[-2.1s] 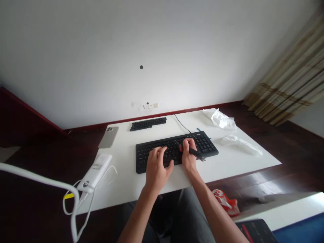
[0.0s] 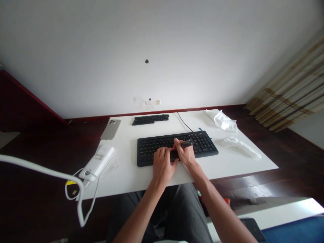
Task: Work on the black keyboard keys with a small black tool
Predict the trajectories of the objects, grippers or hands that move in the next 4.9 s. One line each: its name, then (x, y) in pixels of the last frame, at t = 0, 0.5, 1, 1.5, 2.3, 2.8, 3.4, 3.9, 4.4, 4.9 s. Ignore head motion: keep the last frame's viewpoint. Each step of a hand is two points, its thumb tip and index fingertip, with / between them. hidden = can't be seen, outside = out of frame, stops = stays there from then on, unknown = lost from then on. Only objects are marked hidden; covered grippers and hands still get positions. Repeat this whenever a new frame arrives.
small black pen-like tool: (186, 144) (188, 153) (187, 148) (194, 145) (192, 142) (193, 134) (193, 132) (192, 131) (160, 127) (161, 126)
small black keycap: hidden hidden hidden hidden hidden hidden (161, 122) (151, 121) (153, 123) (157, 124)
left hand: (175, 159)/(174, 152) (175, 165)/(176, 153) (181, 162)/(178, 146) (181, 161)/(177, 147) (180, 161)/(179, 146) (174, 156)/(175, 144) (162, 122)/(162, 121) (150, 120)/(152, 119) (151, 122)/(154, 122) (154, 125)/(157, 122)
right hand: (175, 139)/(175, 150) (176, 145)/(177, 155) (174, 143)/(180, 155) (181, 138)/(186, 150) (187, 133)/(186, 139) (189, 127)/(192, 137) (188, 126)/(190, 135) (187, 124)/(185, 131) (157, 126)/(153, 122) (159, 126)/(156, 122)

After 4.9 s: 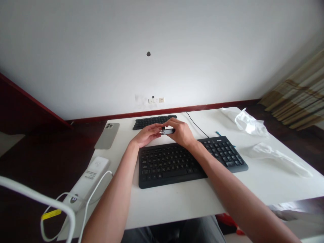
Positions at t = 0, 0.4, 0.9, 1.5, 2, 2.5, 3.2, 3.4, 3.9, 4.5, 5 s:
left hand: (160, 130)/(163, 126) (159, 127)/(162, 125) (157, 126)/(158, 127) (160, 136)/(158, 139) (156, 136)/(152, 143) (156, 136)/(153, 142) (157, 136)/(156, 141) stops
right hand: (166, 131)/(162, 127) (170, 134)/(170, 131) (174, 133)/(173, 133) (173, 134)/(166, 128) (170, 134)/(163, 126) (169, 134)/(163, 127) (168, 133)/(162, 124) (169, 134)/(162, 124) (168, 134)/(163, 125) stops

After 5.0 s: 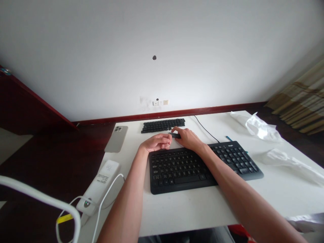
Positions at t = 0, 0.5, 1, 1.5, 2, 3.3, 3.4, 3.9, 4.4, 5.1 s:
small black pen-like tool: (176, 136) (176, 136) (176, 135) (176, 136) (176, 136) (243, 166) (240, 165) (238, 161) (240, 156) (240, 157)
left hand: (170, 141)/(168, 144) (170, 142)/(169, 144) (171, 141)/(169, 144) (171, 142)/(168, 144) (171, 142)/(169, 144) (173, 143)/(167, 145) (174, 143)/(167, 145) (174, 143)/(165, 144) (187, 147)/(184, 148) (210, 183)/(206, 169)
right hand: (177, 137)/(173, 131) (177, 137)/(172, 131) (177, 136)/(172, 129) (177, 138)/(171, 131) (177, 137)/(172, 130) (229, 155)/(227, 171) (227, 155)/(224, 171) (224, 154)/(222, 170) (226, 149)/(228, 165) (225, 150)/(228, 165)

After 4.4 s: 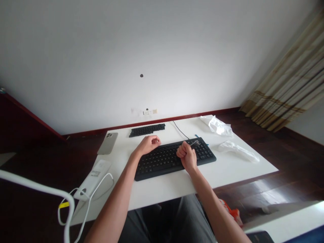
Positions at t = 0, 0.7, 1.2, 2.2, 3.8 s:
small black pen-like tool: (193, 144) (193, 145) (190, 143) (187, 153) (194, 155)
left hand: (162, 143)/(160, 144) (180, 169)/(176, 159) (180, 168)/(175, 159) (178, 175)/(176, 161) (181, 172)/(179, 157)
right hand: (183, 140)/(188, 152) (183, 141)/(188, 152) (179, 140)/(185, 151) (173, 152)/(181, 161) (185, 153)/(186, 157)

